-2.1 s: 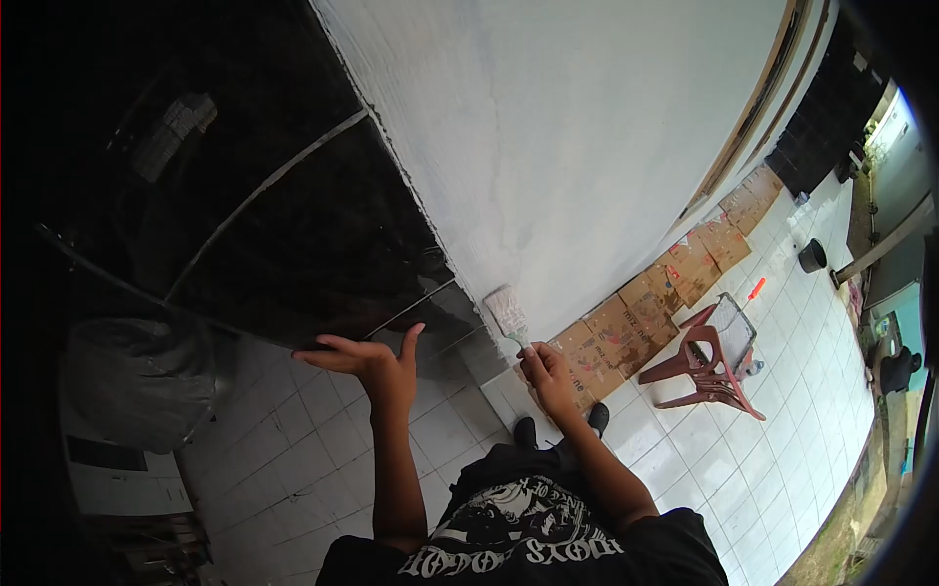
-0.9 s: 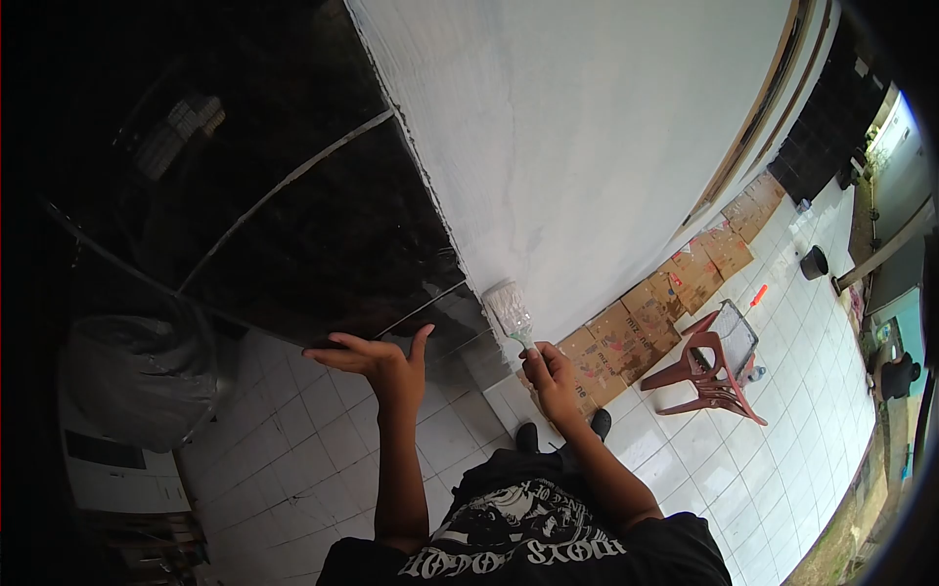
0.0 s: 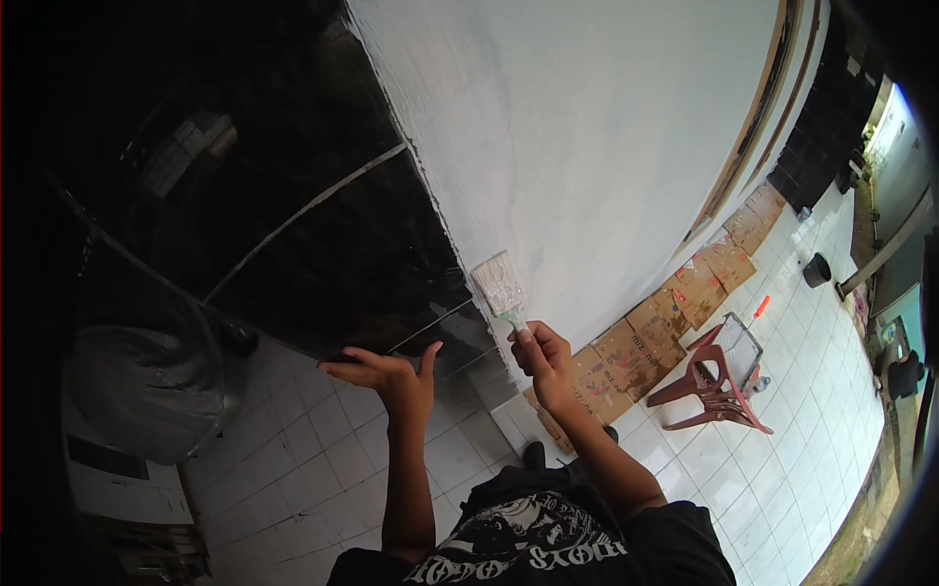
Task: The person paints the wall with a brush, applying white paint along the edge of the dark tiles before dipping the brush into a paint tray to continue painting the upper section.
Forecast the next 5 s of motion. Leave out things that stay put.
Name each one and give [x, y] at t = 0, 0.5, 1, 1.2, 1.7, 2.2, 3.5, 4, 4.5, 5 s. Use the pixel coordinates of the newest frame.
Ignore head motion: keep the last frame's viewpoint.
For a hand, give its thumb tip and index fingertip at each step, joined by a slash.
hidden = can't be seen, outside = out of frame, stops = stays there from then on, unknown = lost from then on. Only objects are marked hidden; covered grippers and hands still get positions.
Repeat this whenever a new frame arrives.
paintbrush with green handle: [508, 299] [507, 299] [513, 310] [521, 325] [508, 301] [504, 294] [523, 321] [513, 325] [525, 343] [527, 358]
right hand: [525, 329]/[512, 340] [526, 333]/[513, 343] [530, 343]/[519, 353] [533, 352]/[524, 361] [527, 333]/[515, 344] [528, 332]/[516, 341] [538, 346]/[529, 358] [532, 353]/[522, 361] [539, 367]/[532, 376] [542, 377]/[538, 385]

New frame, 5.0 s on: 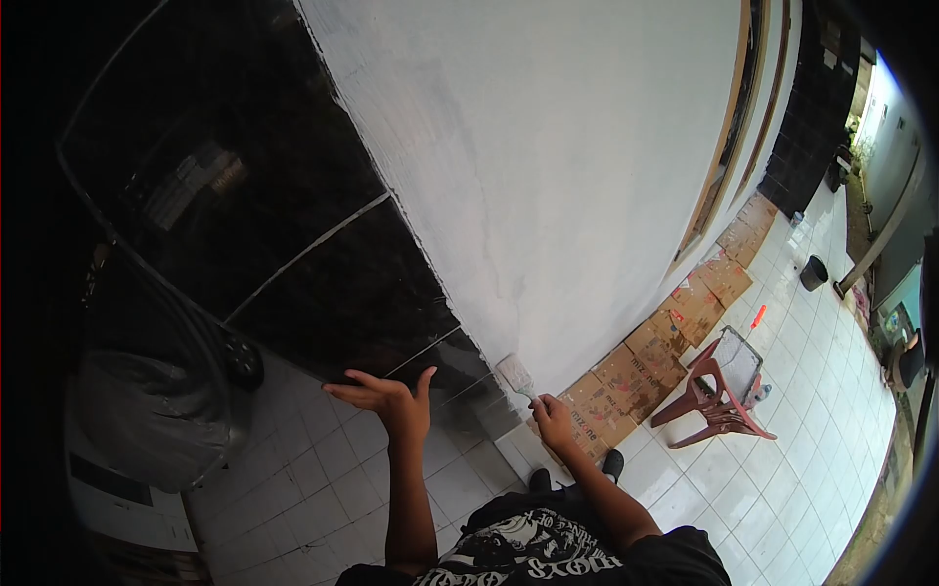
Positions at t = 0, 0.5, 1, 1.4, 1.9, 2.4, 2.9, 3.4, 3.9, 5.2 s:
paintbrush with green handle: [521, 382] [519, 361] [503, 340] [512, 348] [517, 341] [523, 340] [523, 340] [527, 355] [522, 366] [513, 342]
right hand: [536, 399]/[533, 407] [532, 377]/[527, 388] [524, 365]/[516, 375] [534, 370]/[526, 385] [535, 360]/[529, 376] [541, 361]/[535, 374] [542, 362]/[536, 375] [546, 375]/[540, 388] [541, 384]/[535, 396] [529, 367]/[522, 377]

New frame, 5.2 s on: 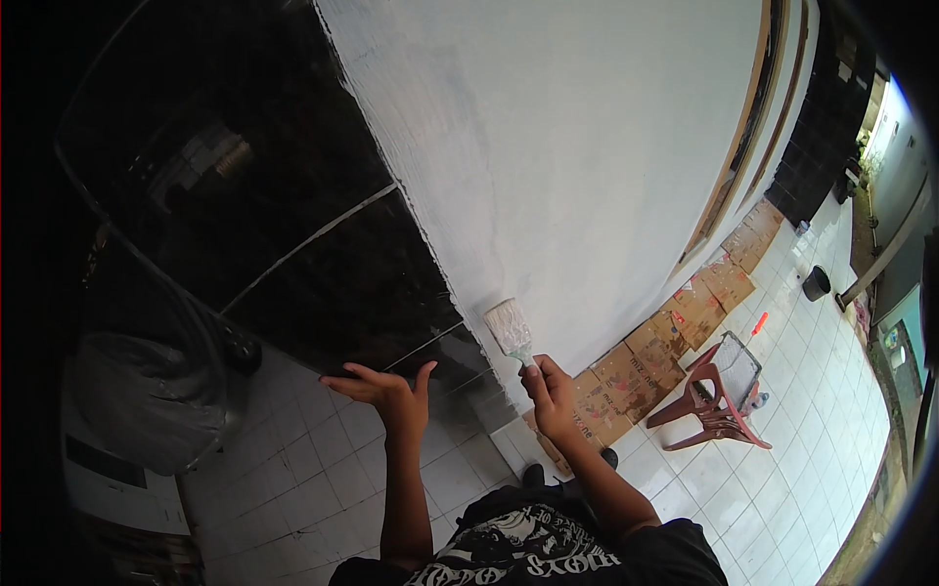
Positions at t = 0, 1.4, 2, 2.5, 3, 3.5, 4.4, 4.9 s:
paintbrush with green handle: [515, 340] [505, 326] [515, 341] [494, 335] [458, 181] [482, 262] [459, 175] [490, 222]
right hand: [530, 366]/[523, 376] [522, 358]/[511, 371] [529, 365]/[521, 378] [511, 365]/[503, 377] [490, 237]/[474, 266] [505, 308]/[490, 327] [488, 239]/[474, 264] [511, 274]/[497, 291]

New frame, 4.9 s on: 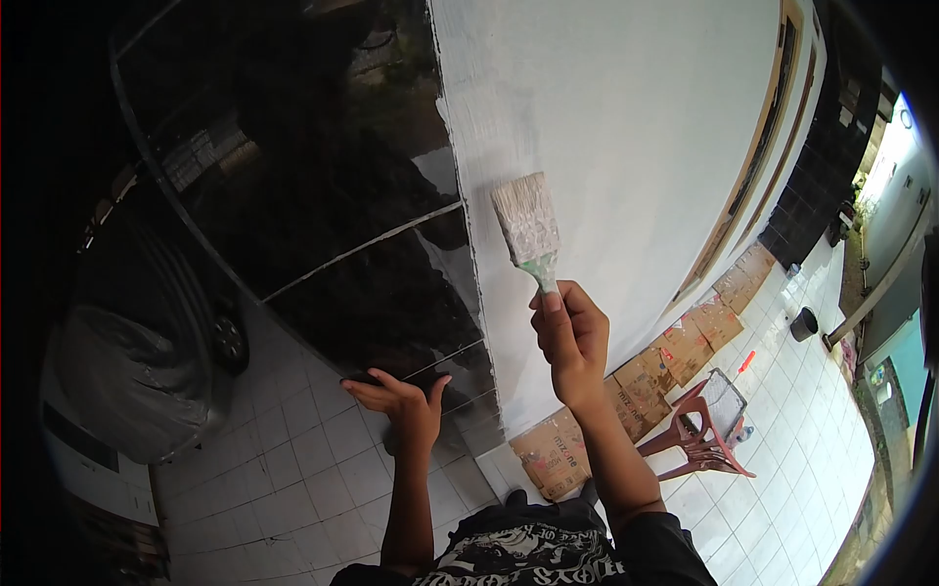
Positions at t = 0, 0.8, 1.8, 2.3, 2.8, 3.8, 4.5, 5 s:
paintbrush with green handle: [536, 246] [540, 179] [572, 163] [565, 201] [553, 235] [553, 320] [527, 326] [561, 276]
right hand: [551, 294]/[534, 309] [563, 231]/[546, 257] [595, 223]/[596, 224] [589, 251]/[587, 258] [569, 278]/[556, 293] [567, 353]/[555, 366] [544, 357]/[534, 371] [576, 315]/[563, 330]

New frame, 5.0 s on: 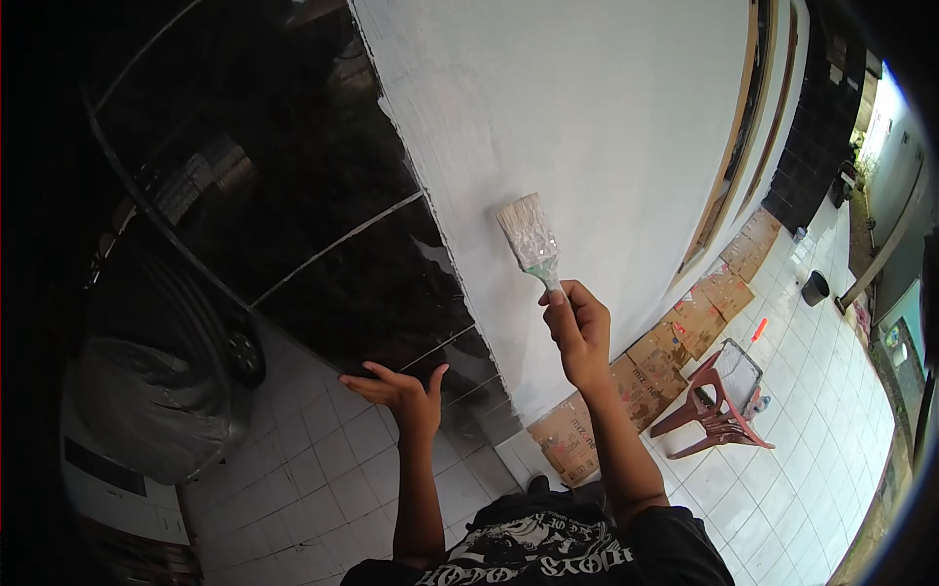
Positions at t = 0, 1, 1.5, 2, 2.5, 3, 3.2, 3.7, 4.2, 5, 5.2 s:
paintbrush with green handle: [537, 253] [538, 298] [537, 302] [532, 236] [521, 298] [513, 295] [531, 320] [556, 311] [547, 251] [512, 227] [503, 174]
right hand: [556, 291]/[545, 308] [555, 332]/[559, 324] [554, 338]/[561, 327] [559, 289]/[554, 279] [544, 331]/[542, 321] [537, 330]/[538, 321] [552, 349]/[553, 341] [588, 335]/[601, 324] [590, 262]/[611, 239] [558, 278]/[579, 288] [552, 239]/[586, 253]

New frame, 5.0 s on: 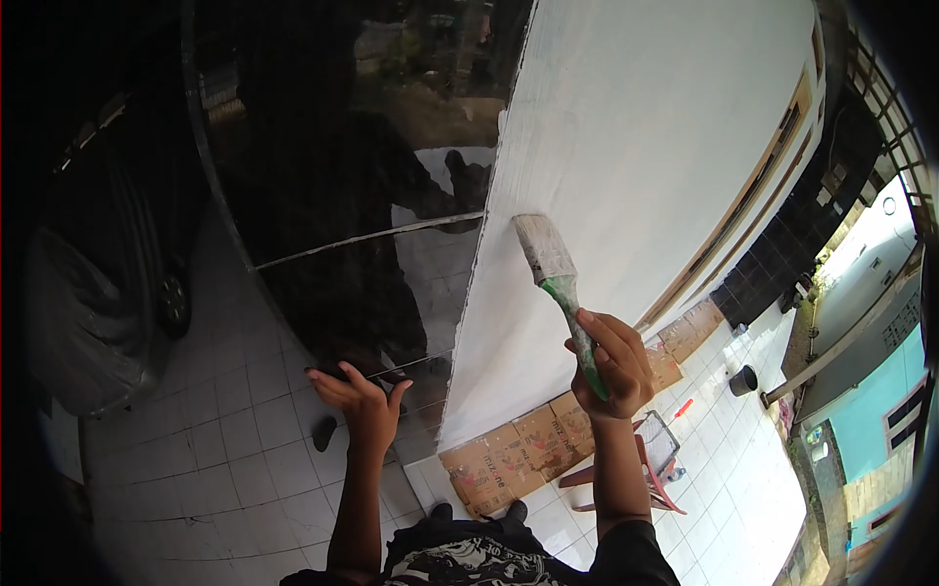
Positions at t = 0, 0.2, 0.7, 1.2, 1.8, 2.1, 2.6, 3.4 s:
paintbrush with green handle: [556, 277] [582, 233] [549, 297] [532, 315] [519, 338] [526, 327] [585, 396] [681, 453]
right hand: [579, 331]/[608, 347] [597, 300]/[640, 323] [570, 350]/[595, 371] [558, 363]/[579, 391] [543, 382]/[565, 408] [550, 379]/[576, 409] [605, 419]/[619, 424] [684, 475]/[681, 471]

